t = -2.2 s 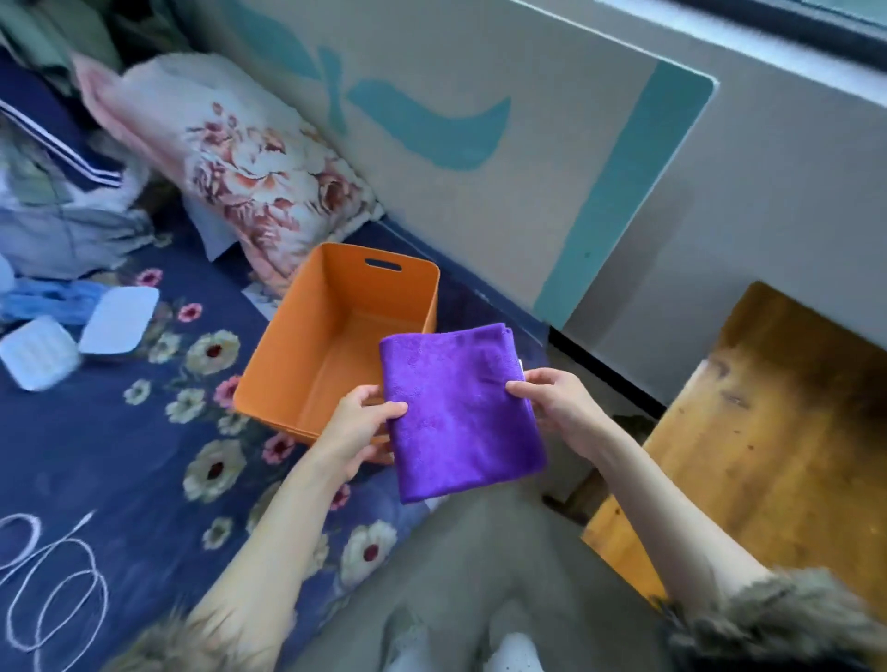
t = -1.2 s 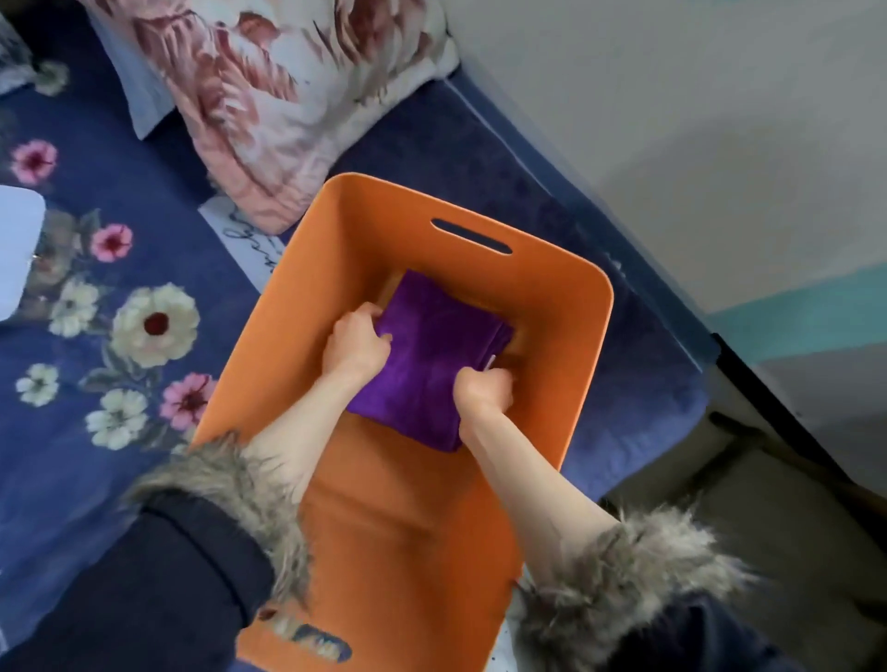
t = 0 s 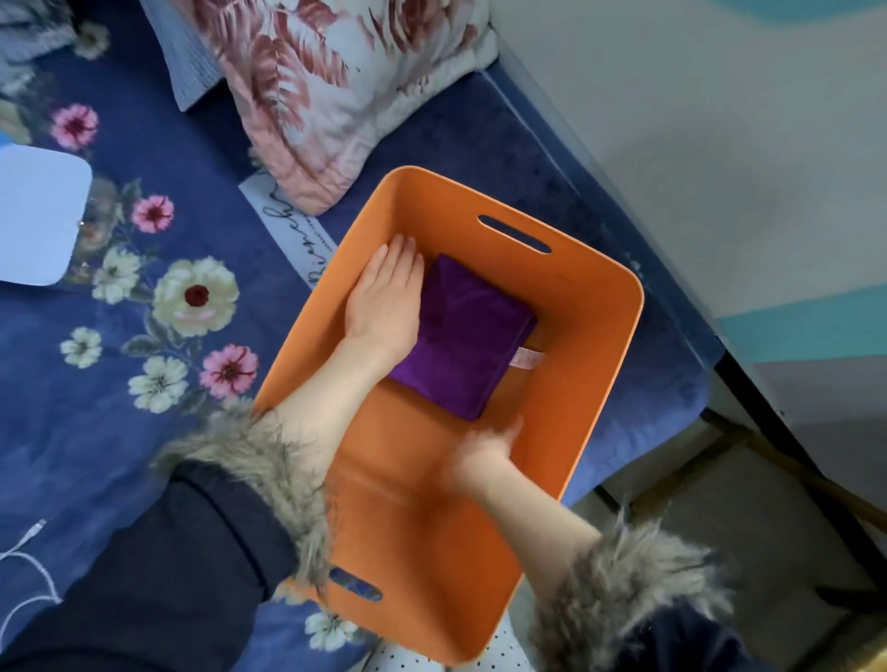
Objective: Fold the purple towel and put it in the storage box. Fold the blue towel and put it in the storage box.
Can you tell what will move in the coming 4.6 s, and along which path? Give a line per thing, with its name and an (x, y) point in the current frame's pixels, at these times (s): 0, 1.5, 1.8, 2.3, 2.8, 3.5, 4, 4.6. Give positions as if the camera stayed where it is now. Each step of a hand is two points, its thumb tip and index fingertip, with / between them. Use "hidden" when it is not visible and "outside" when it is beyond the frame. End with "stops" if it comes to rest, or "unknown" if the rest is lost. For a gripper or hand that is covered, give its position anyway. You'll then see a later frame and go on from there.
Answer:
orange storage box: (441, 409) (427, 391) (404, 426) stops
left hand: (411, 294)/(416, 239) (352, 288)/(364, 222) (377, 313)/(353, 235) outside/(754, 553) unknown
right hand: (449, 461)/(459, 427) (561, 316)/(605, 254) (574, 322)/(627, 265) outside unknown

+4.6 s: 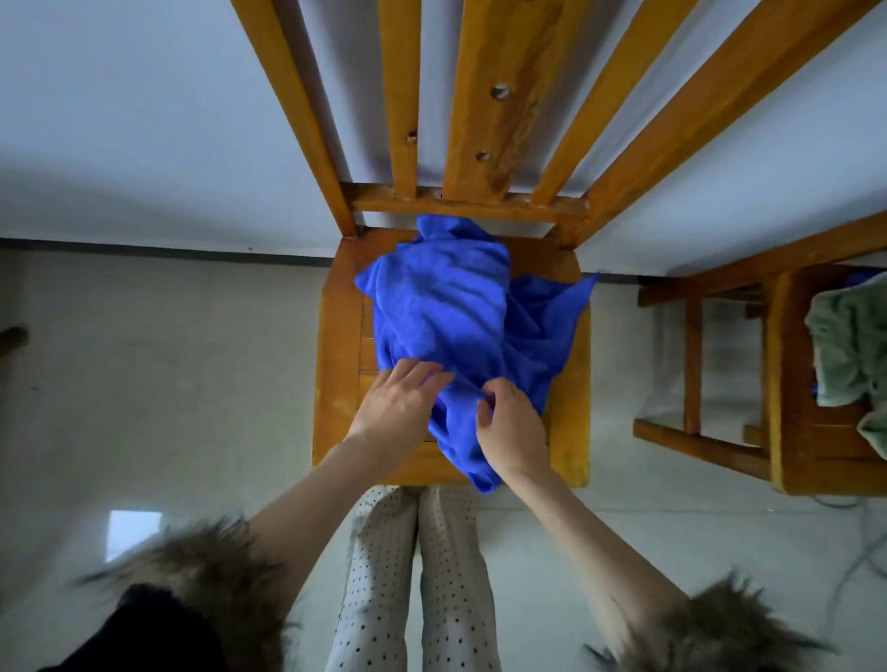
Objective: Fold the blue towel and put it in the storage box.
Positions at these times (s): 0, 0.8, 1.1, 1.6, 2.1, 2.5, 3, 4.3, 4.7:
blue towel: (450, 326) (569, 355) (621, 366) (543, 554) hidden hidden hidden outside outside
left hand: (417, 424)/(443, 388) (555, 166)/(604, 165) (720, 564)/(693, 357) unknown
right hand: (485, 394)/(483, 393) (740, 186)/(742, 185) unknown

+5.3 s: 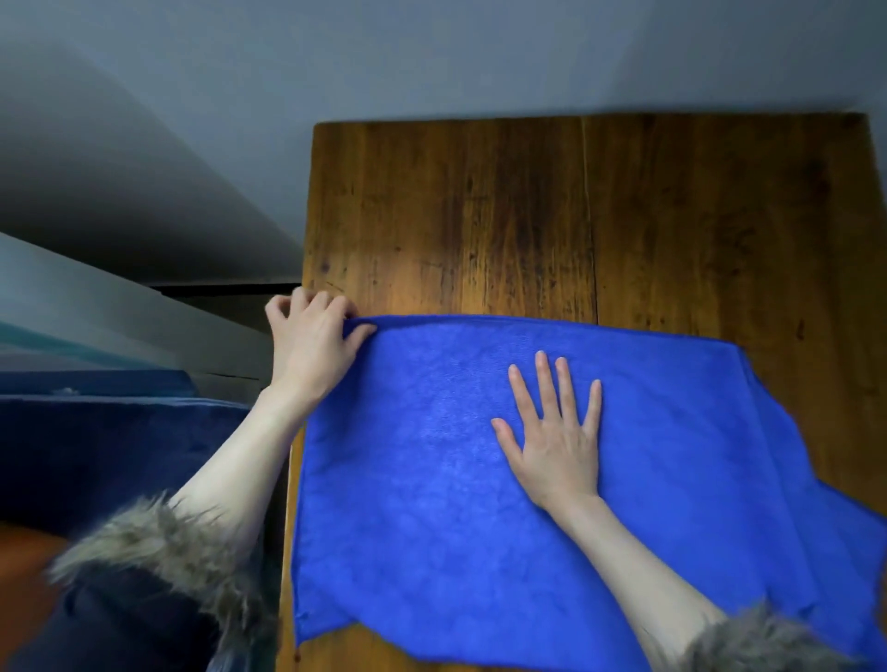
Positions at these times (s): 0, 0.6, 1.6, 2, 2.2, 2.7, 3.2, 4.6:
blue towel: (554, 492) (544, 490) (537, 491) (578, 502) (587, 491) (606, 484) (606, 484) (565, 484)
left hand: (362, 320)/(342, 321) (367, 404)/(363, 361) (616, 454)/(605, 408) (639, 445)/(617, 400) (660, 457)/(638, 398) (704, 468)/(690, 408) (781, 573)/(779, 506) (809, 570)/(807, 576)
right hand: (500, 418)/(518, 370) (472, 415)/(494, 363) (801, 469)/(810, 435) (863, 441)/(868, 429) (858, 392)/(867, 366) (783, 494)/(799, 450) (823, 556)/(843, 511) (884, 517)/(862, 536)

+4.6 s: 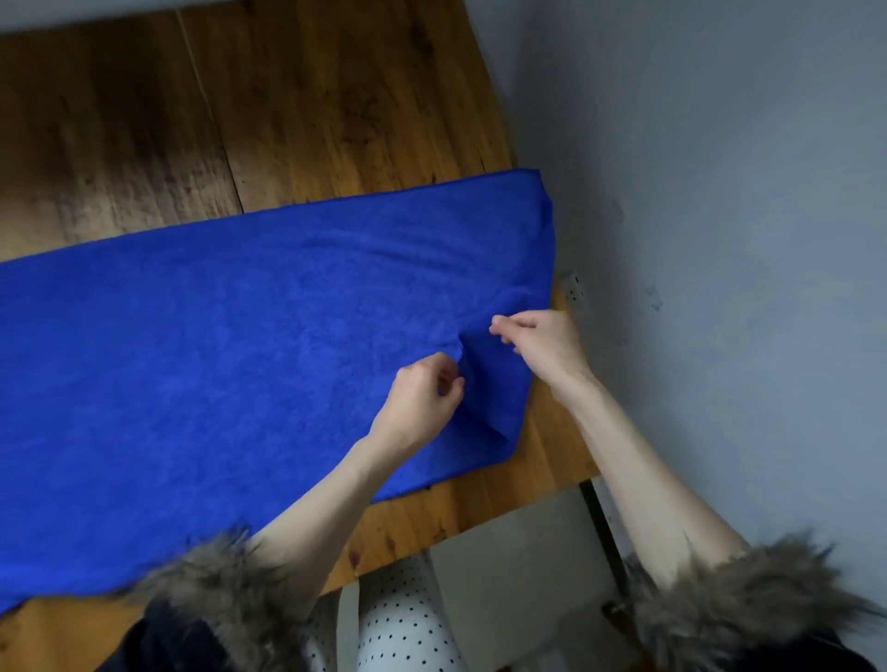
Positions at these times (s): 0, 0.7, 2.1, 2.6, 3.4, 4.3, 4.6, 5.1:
blue towel: (263, 381) (261, 379) (189, 401) (208, 425) (271, 447) (252, 440) (275, 433) (276, 434)
left hand: (457, 375)/(458, 380) (425, 358)/(416, 375) outside outside (101, 341)/(114, 334) outside outside/(3, 309) (34, 309)/(32, 307)
right hand: (495, 313)/(497, 335) (538, 203)/(550, 214) (56, 321)/(66, 286) (191, 344)/(207, 311) (384, 298)/(395, 286) (318, 229)/(311, 227) (322, 219)/(325, 218) (321, 230)/(321, 230)

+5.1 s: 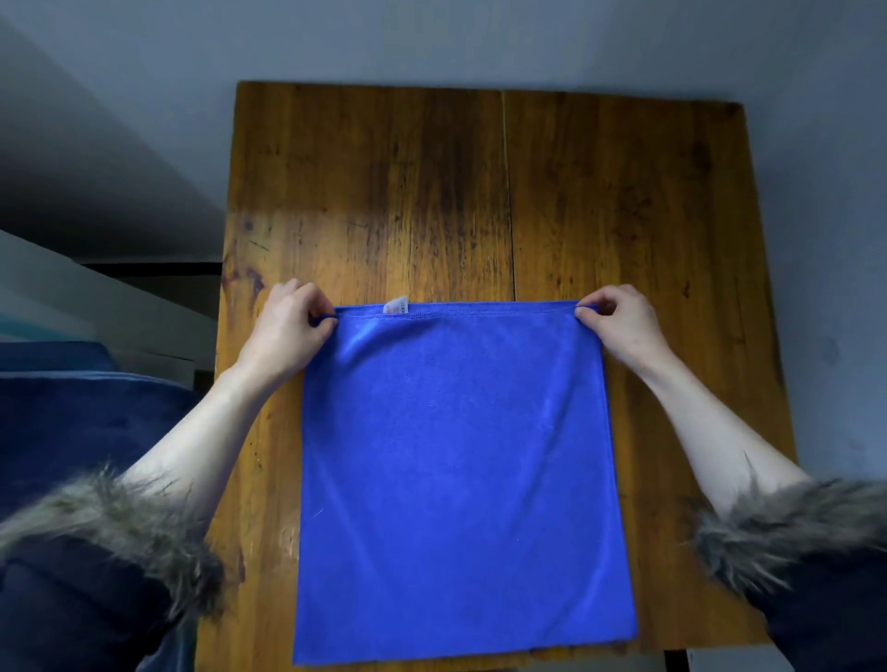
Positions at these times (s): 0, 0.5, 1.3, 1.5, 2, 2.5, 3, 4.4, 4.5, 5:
blue towel: (462, 478) (464, 497) hidden hidden (471, 449) (475, 35) (461, 514) (459, 457) stops
left hand: (330, 315)/(329, 313) (308, 316)/(307, 319) unknown
right hand: (577, 308)/(575, 307) (609, 325)/(607, 325) unknown

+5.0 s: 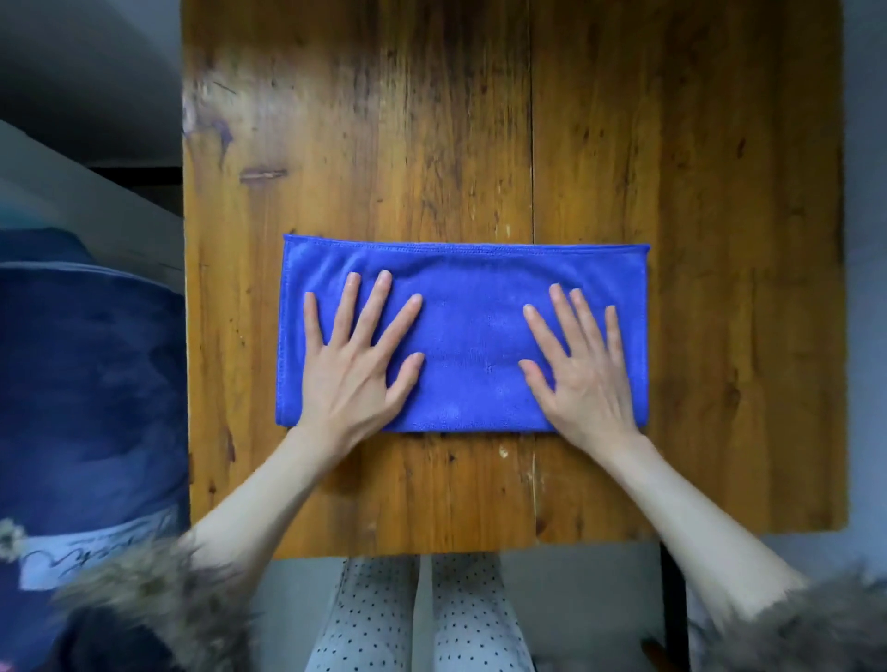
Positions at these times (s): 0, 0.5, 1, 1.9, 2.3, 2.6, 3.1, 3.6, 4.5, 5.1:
blue towel: (464, 337) (464, 337) (471, 334) (435, 284) (508, 278) (507, 283) stops
left hand: (414, 354)/(410, 298) (394, 316)/(387, 262) (297, 333)/(277, 331) (302, 230)/(292, 221) (562, 271)/(548, 253) (577, 290)/(569, 268) (486, 295)/(475, 253) (512, 317)/(497, 265) (493, 302)/(482, 251) (434, 251)/(406, 239)
right hand: (524, 356)/(529, 305) (564, 299)/(583, 249) (437, 364)/(438, 308) (527, 344)/(517, 317) (598, 335)/(581, 323) (606, 323)/(583, 313) (585, 271)/(582, 269) (596, 269)/(609, 253) (539, 306)/(547, 255) (583, 264)/(583, 275)

